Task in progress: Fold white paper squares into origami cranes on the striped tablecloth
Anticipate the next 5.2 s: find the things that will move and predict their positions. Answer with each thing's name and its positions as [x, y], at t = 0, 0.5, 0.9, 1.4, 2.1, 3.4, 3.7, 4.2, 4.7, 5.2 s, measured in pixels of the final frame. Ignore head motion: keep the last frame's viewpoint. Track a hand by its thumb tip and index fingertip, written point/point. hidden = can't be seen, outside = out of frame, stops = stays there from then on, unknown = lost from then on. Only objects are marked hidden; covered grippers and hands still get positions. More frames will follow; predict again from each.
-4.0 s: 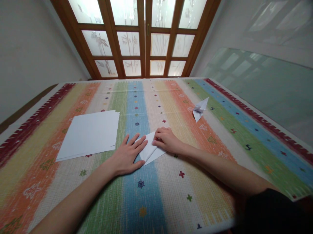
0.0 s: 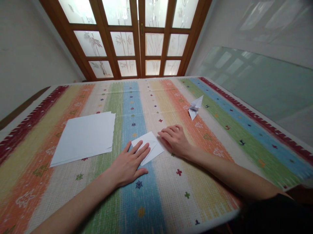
white folded paper square: [148, 146] [147, 146] [146, 146] [147, 146] [149, 145] [146, 134] [147, 142] [151, 145] [150, 143] [151, 140]
left hand: [149, 172]/[151, 150] [144, 184]/[149, 156] [139, 177]/[145, 161] [144, 156]/[146, 142] [147, 161]/[151, 148] [140, 137]/[138, 129] [140, 142]/[138, 135] [139, 160]/[147, 154] [146, 153]/[144, 152] [144, 144]/[142, 148]
right hand: [160, 139]/[157, 137] [158, 159]/[154, 147] [156, 162]/[152, 148] [157, 164]/[151, 149] [161, 163]/[154, 145] [157, 140]/[156, 122] [152, 140]/[146, 131] [150, 139]/[139, 132] [156, 158]/[160, 156] [160, 149]/[161, 151]

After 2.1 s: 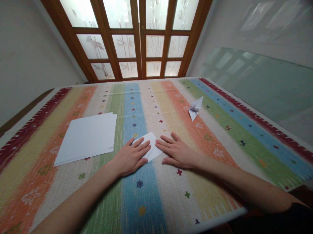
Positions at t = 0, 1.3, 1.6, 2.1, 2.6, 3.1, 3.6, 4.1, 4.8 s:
white folded paper square: [149, 146] [146, 135] [147, 143] [152, 145] [150, 143] [151, 141] stops
left hand: [147, 161]/[151, 148] [141, 137]/[139, 130] [141, 143]/[139, 136] [140, 160]/[148, 154] [146, 153]/[145, 152] [144, 144]/[143, 148] [144, 143]/[140, 146] stops
right hand: [161, 163]/[154, 145] [157, 141]/[156, 123] [153, 140]/[147, 132] [150, 140]/[140, 132] [157, 158]/[160, 156] [160, 149]/[161, 151] [160, 148]/[162, 150] [158, 148]/[162, 149] [157, 148]/[162, 149]

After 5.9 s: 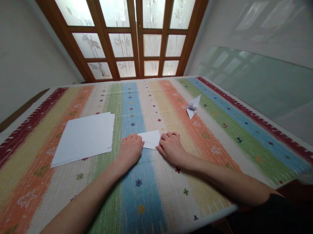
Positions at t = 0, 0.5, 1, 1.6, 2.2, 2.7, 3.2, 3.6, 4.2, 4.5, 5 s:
white folded paper square: [150, 139] [150, 140] [150, 139] [150, 139] [151, 140] [151, 142] [153, 145] [152, 149] [150, 148] stops
left hand: [143, 142]/[139, 144] [140, 137]/[141, 135] [154, 179]/[150, 150] [156, 177]/[150, 149] [158, 175]/[153, 149] [151, 174]/[150, 151] [147, 167]/[146, 147] [147, 157]/[148, 144] [145, 162]/[147, 144] [147, 160]/[147, 145] [148, 165]/[148, 147]
right hand: [156, 146]/[160, 147] [156, 147]/[160, 147] [156, 147]/[160, 147] [159, 148]/[163, 147] [171, 134]/[163, 130] [157, 135]/[150, 135] [158, 139]/[152, 135] [165, 148]/[154, 150] [153, 147]/[157, 147] [151, 147]/[157, 146] [151, 145]/[157, 145]

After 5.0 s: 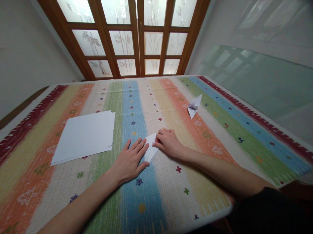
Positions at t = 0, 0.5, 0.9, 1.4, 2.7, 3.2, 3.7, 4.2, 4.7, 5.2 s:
white folded paper square: [151, 146] [152, 147] [152, 148] [159, 146] stops
left hand: [149, 164]/[149, 146] [148, 164]/[149, 147] [141, 153]/[151, 137] [150, 153]/[153, 147] [153, 149]/[149, 154] [153, 146]/[149, 150] [153, 146]/[149, 149] [153, 146]/[151, 145] [159, 157]/[158, 158] [168, 186]/[159, 155]
right hand: [152, 144]/[157, 144] [164, 143]/[157, 140] [161, 149]/[159, 152] [161, 137]/[157, 138] [168, 154]/[171, 156] [167, 151]/[170, 153] [166, 150]/[170, 152] [167, 150]/[172, 149] [174, 152]/[173, 146] [172, 162]/[167, 155]

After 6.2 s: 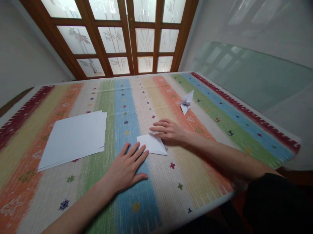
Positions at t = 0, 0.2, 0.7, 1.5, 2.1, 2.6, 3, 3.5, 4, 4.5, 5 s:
white folded paper square: [152, 144] [146, 146] [143, 145] [144, 144] [144, 142] [144, 141] [145, 140] [144, 144] [143, 146] [145, 150] [146, 149]
left hand: [149, 178]/[149, 153] [144, 162]/[146, 147] [135, 158]/[142, 146] [137, 157]/[142, 147] [139, 157]/[146, 149] [140, 161]/[147, 152] [140, 161]/[147, 152] [132, 180]/[141, 163] [140, 157]/[141, 129] [140, 165]/[133, 158] [142, 164]/[139, 150]
right hand: [157, 137]/[154, 138] [154, 145]/[155, 147] [148, 146]/[151, 147] [145, 142]/[152, 143] [146, 141]/[152, 143] [149, 139]/[154, 137] [153, 154]/[146, 148] [155, 159]/[150, 147] [150, 152]/[143, 138] [154, 143]/[155, 147] [156, 161]/[155, 147]

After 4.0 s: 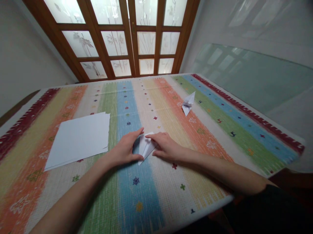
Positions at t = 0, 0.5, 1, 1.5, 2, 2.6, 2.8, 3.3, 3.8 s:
white folded paper square: [146, 146] [148, 150] [149, 149] [150, 149] [150, 147] [151, 141] [151, 139] [152, 139] [149, 135]
left hand: [143, 157]/[144, 129] [143, 165]/[136, 158] [144, 164]/[142, 150] [142, 163]/[139, 156] [143, 157]/[142, 157] [145, 148]/[144, 152] [144, 148]/[144, 153] [146, 143]/[141, 147] [144, 138]/[143, 141]
right hand: [153, 153]/[145, 139] [157, 144]/[157, 148] [159, 161]/[158, 147] [159, 159]/[160, 147] [160, 156]/[160, 145] [163, 151]/[161, 148] [162, 152]/[161, 151] [162, 150]/[163, 147] [155, 156]/[152, 146]

